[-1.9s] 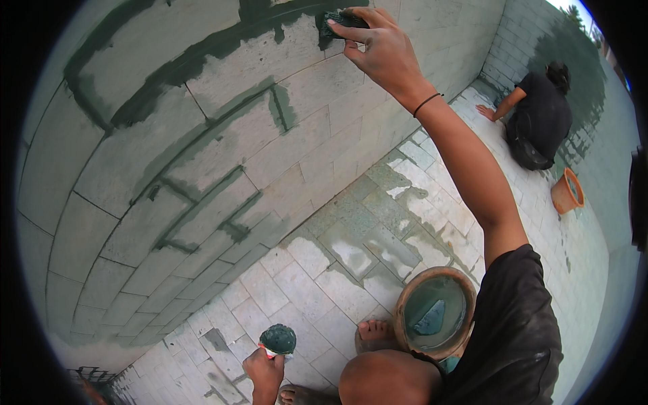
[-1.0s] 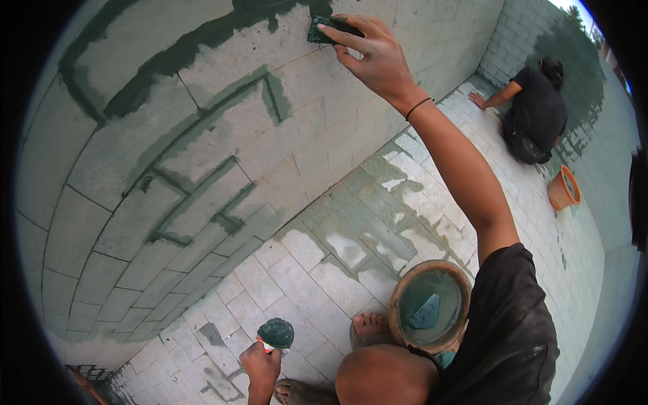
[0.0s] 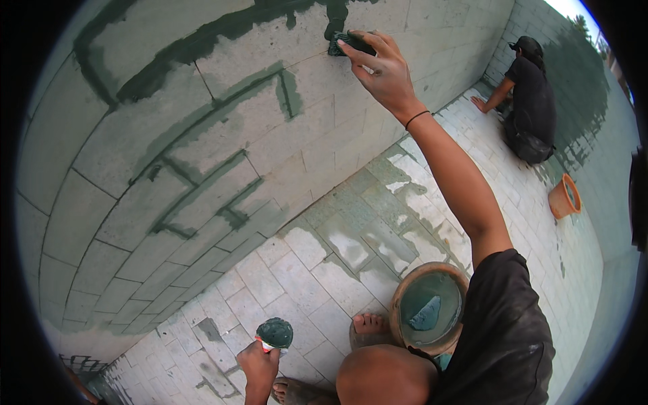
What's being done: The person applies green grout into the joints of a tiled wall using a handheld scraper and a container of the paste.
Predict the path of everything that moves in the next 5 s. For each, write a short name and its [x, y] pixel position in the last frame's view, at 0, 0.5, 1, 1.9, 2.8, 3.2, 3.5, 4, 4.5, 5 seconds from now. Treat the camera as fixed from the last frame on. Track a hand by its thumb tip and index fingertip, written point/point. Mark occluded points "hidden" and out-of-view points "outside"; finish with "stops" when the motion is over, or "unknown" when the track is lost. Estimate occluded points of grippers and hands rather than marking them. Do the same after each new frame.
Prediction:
small dark grout scraper: [350, 45] [357, 17] [347, 58] [306, 79] [316, 89] [321, 85] [321, 70] [331, 67] [329, 64] [345, 61]
right hand: [358, 58]/[341, 46] [344, 18]/[352, 0] [340, 68]/[343, 49] [295, 91]/[305, 64] [307, 102]/[309, 76] [312, 97]/[315, 75] [312, 78]/[315, 55] [317, 77]/[323, 54] [318, 74]/[321, 53] [334, 71]/[339, 48]

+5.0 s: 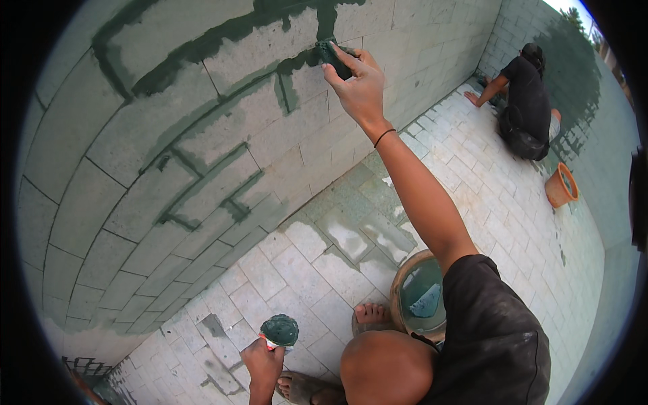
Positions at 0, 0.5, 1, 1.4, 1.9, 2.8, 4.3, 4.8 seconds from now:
small dark grout scraper: [337, 59] [348, 58] [348, 59] [315, 70] [275, 117] [291, 285] [264, 321] [272, 326]
small container of green grout: [279, 332] [281, 329] [281, 332] [283, 333] [282, 326] [277, 318] stops
left hand: [282, 342]/[272, 345] [283, 340]/[274, 342] [282, 343]/[272, 344] [282, 343]/[273, 346] [287, 335]/[276, 335] [283, 329]/[273, 327] [275, 333]/[264, 328] [278, 331]/[265, 322]
right hand: [328, 68]/[331, 47] [339, 64]/[345, 49] [344, 53]/[345, 55] [306, 63]/[309, 72] [274, 105]/[269, 120] [304, 302]/[283, 279] [270, 330]/[254, 314] [275, 339]/[268, 322]

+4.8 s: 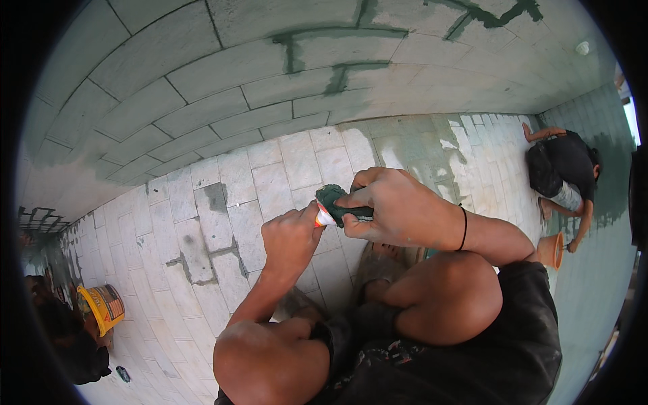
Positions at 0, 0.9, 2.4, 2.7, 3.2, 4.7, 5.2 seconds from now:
small dark grout scraper: [352, 208] [424, 70] [423, 57] [425, 53] [424, 59] [409, 51] [432, 62]
small container of green grout: [330, 206] [320, 215] [314, 223] [317, 221] [320, 222] [323, 219] [300, 217]
left hand: [322, 222]/[315, 206] [316, 229]/[304, 224] [311, 235]/[299, 234] [314, 233]/[303, 232] [316, 234]/[304, 233] [317, 231]/[307, 224] [305, 226]/[296, 220]
right hand: [353, 224]/[345, 202] [420, 76]/[427, 59] [412, 58]/[423, 45] [412, 57]/[421, 43] [415, 61]/[423, 46] [411, 47]/[404, 43] [426, 63]/[435, 55]

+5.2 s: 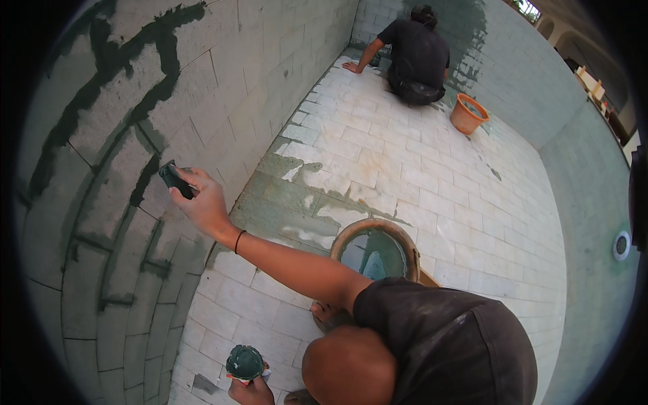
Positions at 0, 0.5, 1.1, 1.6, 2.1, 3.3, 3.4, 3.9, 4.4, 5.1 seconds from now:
small dark grout scraper: [177, 179] [182, 178] [174, 174] [159, 183] [186, 166] [153, 190] [142, 210] [168, 185] [156, 227] [142, 227]
small container of green grout: [245, 363] [252, 369] [258, 362] [260, 365] [257, 369] [261, 363] [261, 360] [255, 367] [241, 383] [256, 372]
left hand: [253, 367]/[247, 367] [259, 369]/[253, 366] [263, 366]/[258, 370] [264, 369]/[256, 372] [259, 375]/[255, 369] [265, 367]/[260, 371] [266, 364]/[261, 367] [263, 368]/[258, 369] [248, 378]/[241, 375] [263, 372]/[254, 365]
right hand: [174, 189]/[174, 168] [179, 189]/[181, 167] [168, 190]/[165, 172] [148, 189]/[156, 171] [182, 170]/[183, 157] [145, 194]/[153, 187] [136, 217]/[143, 208] [164, 191]/[163, 175] [157, 237]/[155, 215] [135, 232]/[137, 212]

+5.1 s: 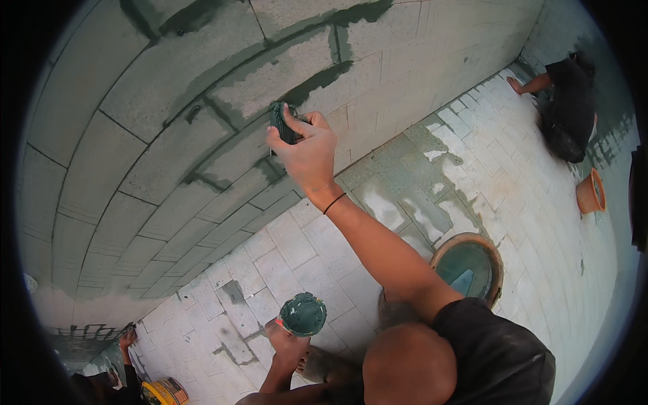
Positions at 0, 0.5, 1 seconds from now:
small dark grout scraper: [283, 125] [278, 153] [306, 309]
small container of green grout: [303, 315] [313, 310] [321, 304]
left hand: [308, 318]/[307, 309] [318, 317]/[312, 312] [329, 312]/[312, 299]
right hand: [274, 126]/[284, 109] [271, 162]/[276, 143] [313, 315]/[297, 303]

